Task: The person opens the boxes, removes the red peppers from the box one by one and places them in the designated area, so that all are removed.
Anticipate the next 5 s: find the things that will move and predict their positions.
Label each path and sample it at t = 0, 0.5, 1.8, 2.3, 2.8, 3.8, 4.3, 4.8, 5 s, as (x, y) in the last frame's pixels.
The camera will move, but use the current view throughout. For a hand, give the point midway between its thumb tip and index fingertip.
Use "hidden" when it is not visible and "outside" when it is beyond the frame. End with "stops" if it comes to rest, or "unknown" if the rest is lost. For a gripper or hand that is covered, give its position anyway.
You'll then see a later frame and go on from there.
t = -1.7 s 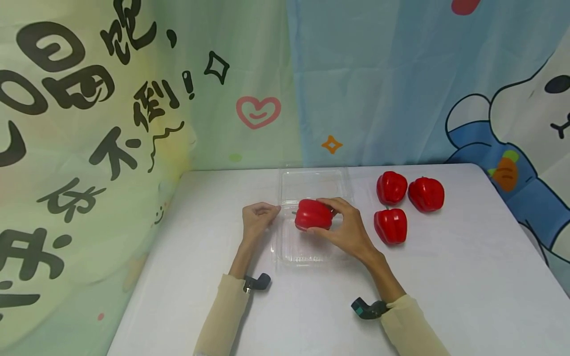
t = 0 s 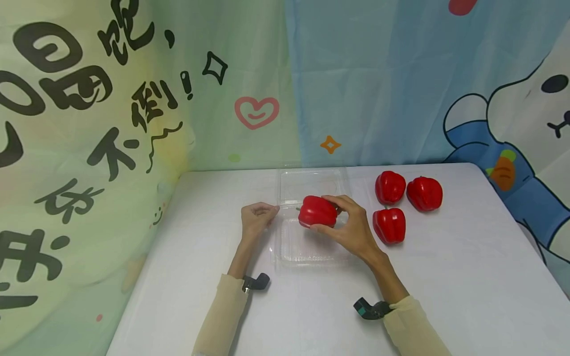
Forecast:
red bell pepper: (318, 212) (323, 210) (340, 206) (349, 206) (360, 206) (385, 208) (393, 210) (404, 211) (409, 213)
right hand: (324, 211) (329, 209) (348, 206) (356, 205) (367, 205) (393, 206) (402, 208) (412, 208) (417, 210)

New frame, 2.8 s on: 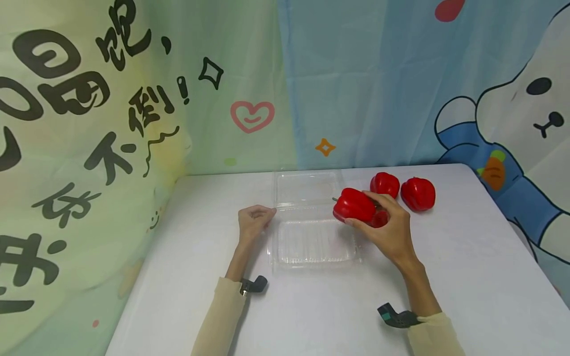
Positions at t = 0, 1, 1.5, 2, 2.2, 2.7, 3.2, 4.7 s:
red bell pepper: (354, 207) (379, 208) (387, 210) (398, 211) (403, 212) (415, 213) (423, 217) (432, 230)
right hand: (362, 205) (387, 206) (395, 207) (405, 208) (410, 210) (421, 212) (430, 214) (442, 227)

